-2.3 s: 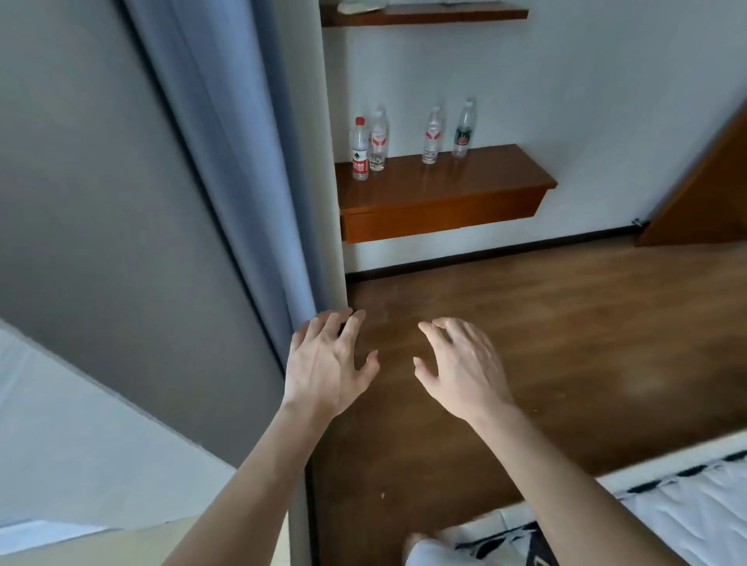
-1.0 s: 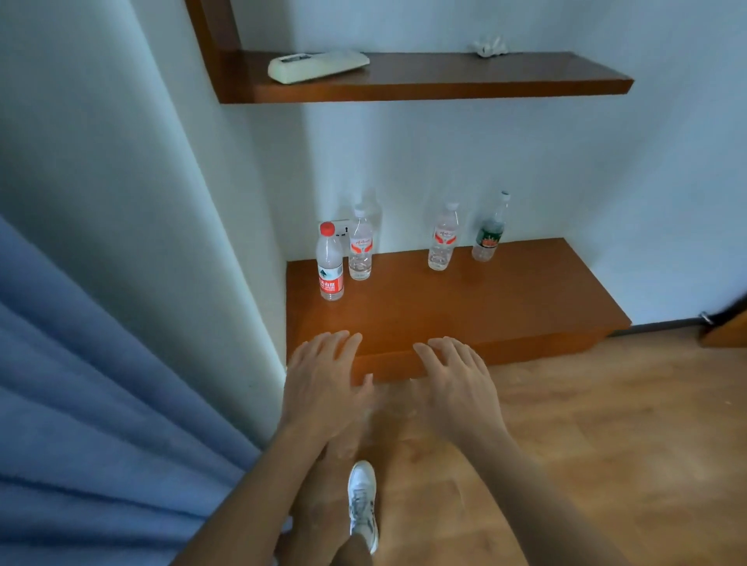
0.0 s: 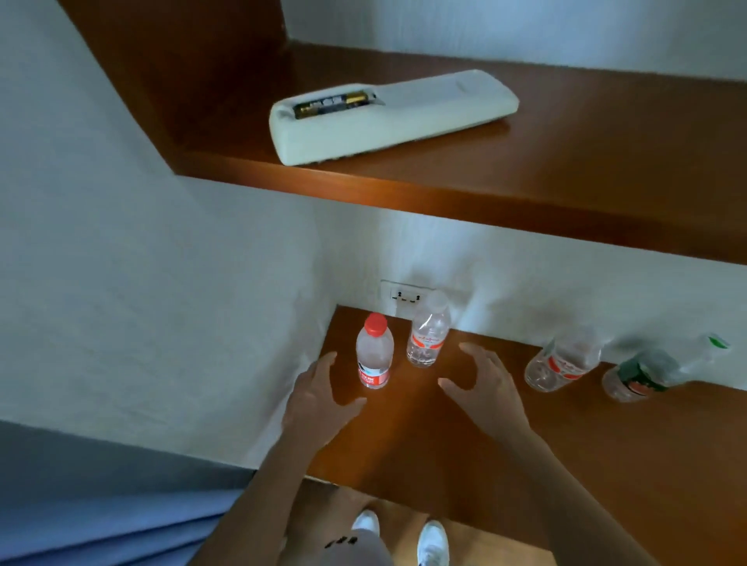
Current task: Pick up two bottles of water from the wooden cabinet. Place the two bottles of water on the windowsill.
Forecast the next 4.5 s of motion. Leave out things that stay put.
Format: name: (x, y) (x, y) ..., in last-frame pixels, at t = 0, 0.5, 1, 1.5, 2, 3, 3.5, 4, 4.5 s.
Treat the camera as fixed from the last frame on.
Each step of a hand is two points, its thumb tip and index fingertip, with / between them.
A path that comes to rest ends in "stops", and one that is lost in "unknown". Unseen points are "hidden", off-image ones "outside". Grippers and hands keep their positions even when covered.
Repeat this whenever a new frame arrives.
red-capped water bottle with red label: (375, 354) (375, 347) (373, 330) (365, 320) (249, 431) hidden hidden hidden hidden
white-capped water bottle with red-white label: (430, 330) (430, 329) (448, 316) (446, 311) (351, 371) hidden hidden hidden hidden
left hand: (370, 396)/(335, 349) (409, 372)/(361, 322) (396, 341)/(363, 312) (396, 332)/(366, 302) (299, 426)/(253, 412) unknown
right hand: (438, 383)/(461, 345) (402, 356)/(423, 327) (417, 326)/(452, 296) (410, 317)/(453, 281) (312, 402)/(339, 338) unknown

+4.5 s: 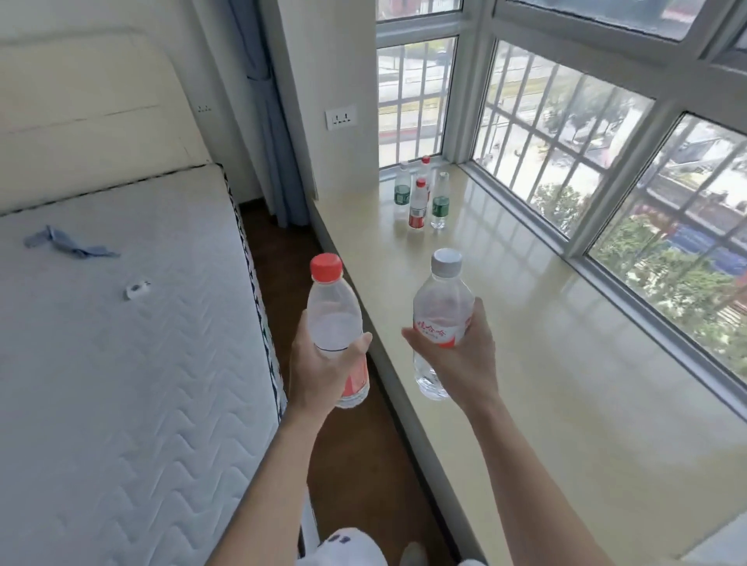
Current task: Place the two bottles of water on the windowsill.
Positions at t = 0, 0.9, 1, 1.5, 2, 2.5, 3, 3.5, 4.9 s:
red-capped water bottle with red label: (336, 331) (236, 183) (233, 173) (246, 139) (313, 117) (359, 130) (378, 187) (384, 200) (383, 216)
white-capped water bottle with red-white label: (441, 323) (301, 169) (295, 160) (300, 141) (347, 112) (384, 149) (392, 199) (401, 213) (398, 216)
left hand: (368, 341)/(336, 307) (253, 178)/(230, 155) (249, 168)/(225, 147) (256, 129)/(242, 118) (321, 116)/(315, 95) (355, 111)/(367, 122) (375, 184)/(378, 181) (382, 197)/(387, 194) (365, 205)/(375, 190)
right hand: (405, 335)/(442, 309) (282, 179)/(305, 163) (276, 169)/(299, 155) (284, 148)/(304, 137) (333, 119)/(349, 108) (368, 150)/(387, 144) (378, 196)/(394, 196) (390, 203)/(407, 214) (383, 230)/(404, 229)

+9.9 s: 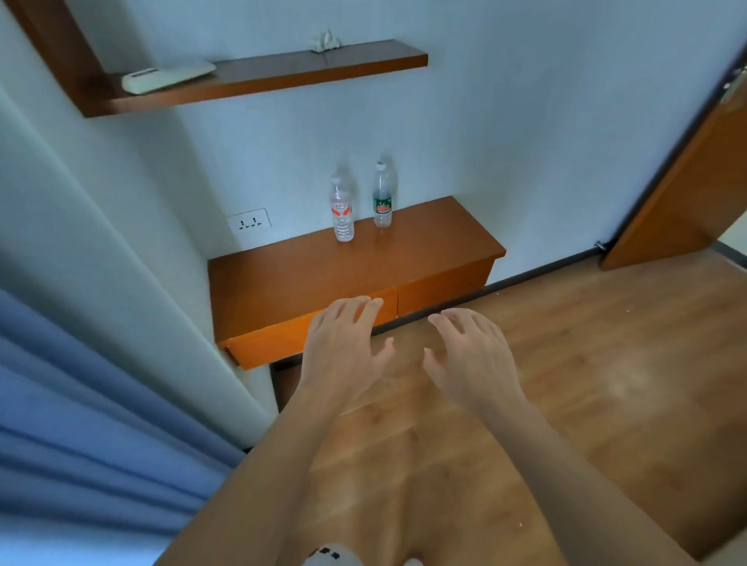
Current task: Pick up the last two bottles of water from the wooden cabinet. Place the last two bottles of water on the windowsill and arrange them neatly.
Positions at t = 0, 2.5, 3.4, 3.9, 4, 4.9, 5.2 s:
white-capped water bottle with red-white label: (341, 210) (342, 197) (298, 196) (286, 270) (295, 295) outside outside
green-label water bottle with white-green cap: (382, 196) (382, 191) (340, 184) (304, 227) (302, 249) outside outside
left hand: (393, 335)/(379, 301) (356, 193)/(336, 194) (312, 185)/(288, 188) (294, 252)/(268, 269) (301, 276)/(273, 295) outside outside
right hand: (421, 357)/(432, 324) (372, 195)/(381, 186) (325, 191)/(331, 173) (304, 244)/(286, 221) (305, 265)/(282, 247) outside outside

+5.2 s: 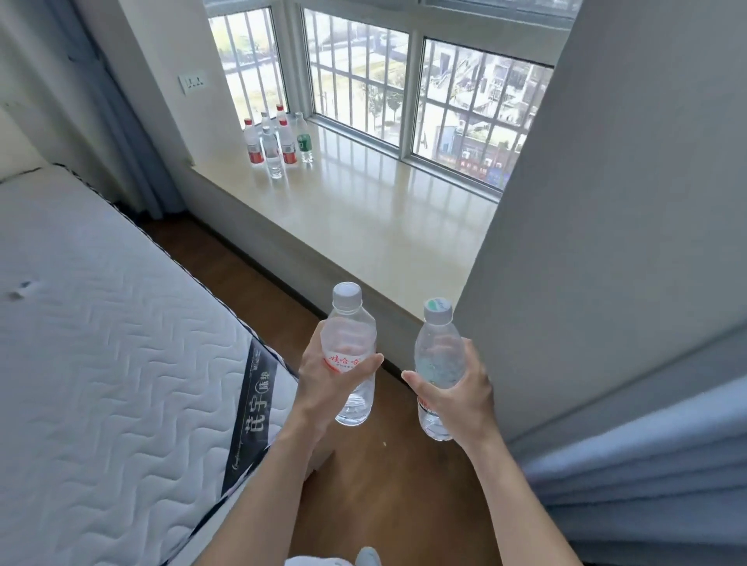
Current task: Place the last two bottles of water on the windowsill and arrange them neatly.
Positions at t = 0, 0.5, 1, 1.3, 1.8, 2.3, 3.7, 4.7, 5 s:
white-capped water bottle with red-white label: (349, 354) (308, 242) (288, 158) (263, 153) (173, 119) (130, 99) (189, 74) (229, 135) (230, 136)
green-label water bottle with white-green cap: (439, 368) (368, 234) (333, 148) (303, 138) (210, 103) (164, 89) (208, 72) (244, 143) (244, 144)
left hand: (384, 360)/(355, 324) (335, 255)/(305, 233) (307, 173)/(280, 161) (280, 170)/(254, 155) (196, 138)/(173, 125) (152, 112)/(135, 111) (202, 96)/(204, 88) (234, 149)/(241, 150) (236, 154)/(241, 148)
right hand: (403, 378)/(435, 348) (348, 262)/(371, 244) (319, 184)/(333, 167) (294, 174)/(305, 158) (208, 135)/(221, 128) (166, 120)/(177, 113) (209, 99)/(228, 98) (243, 159)/(261, 164) (244, 163)/(261, 161)

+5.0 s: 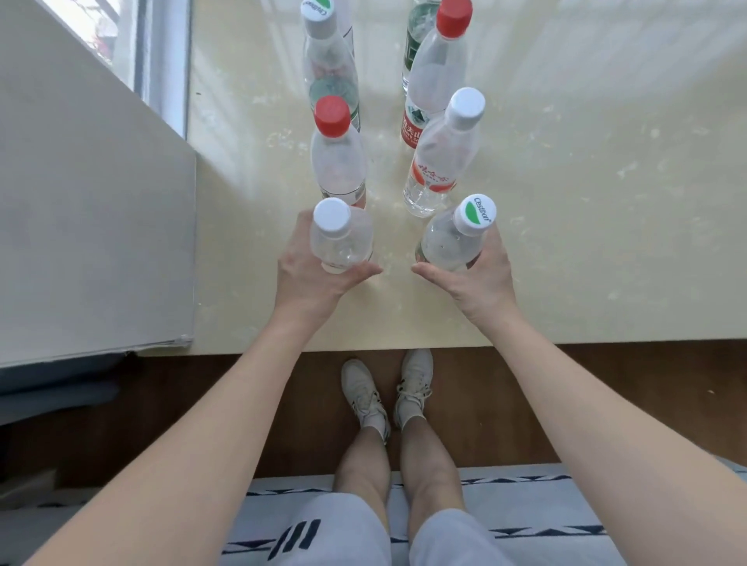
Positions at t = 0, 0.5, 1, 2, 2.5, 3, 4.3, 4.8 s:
left hand: (385, 266)/(339, 220) (360, 273)/(343, 220) (363, 277)/(344, 233) (332, 169)/(300, 96) (357, 178)/(347, 119) (356, 178)/(348, 115) (324, 68)/(292, 9) (335, 75)/(337, 6)
right hand: (412, 267)/(452, 218) (416, 270)/(455, 214) (404, 276)/(433, 242) (439, 168)/(468, 94) (423, 173)/(432, 120) (424, 183)/(427, 124) (420, 81)/(452, 28) (409, 72)/(444, 38)

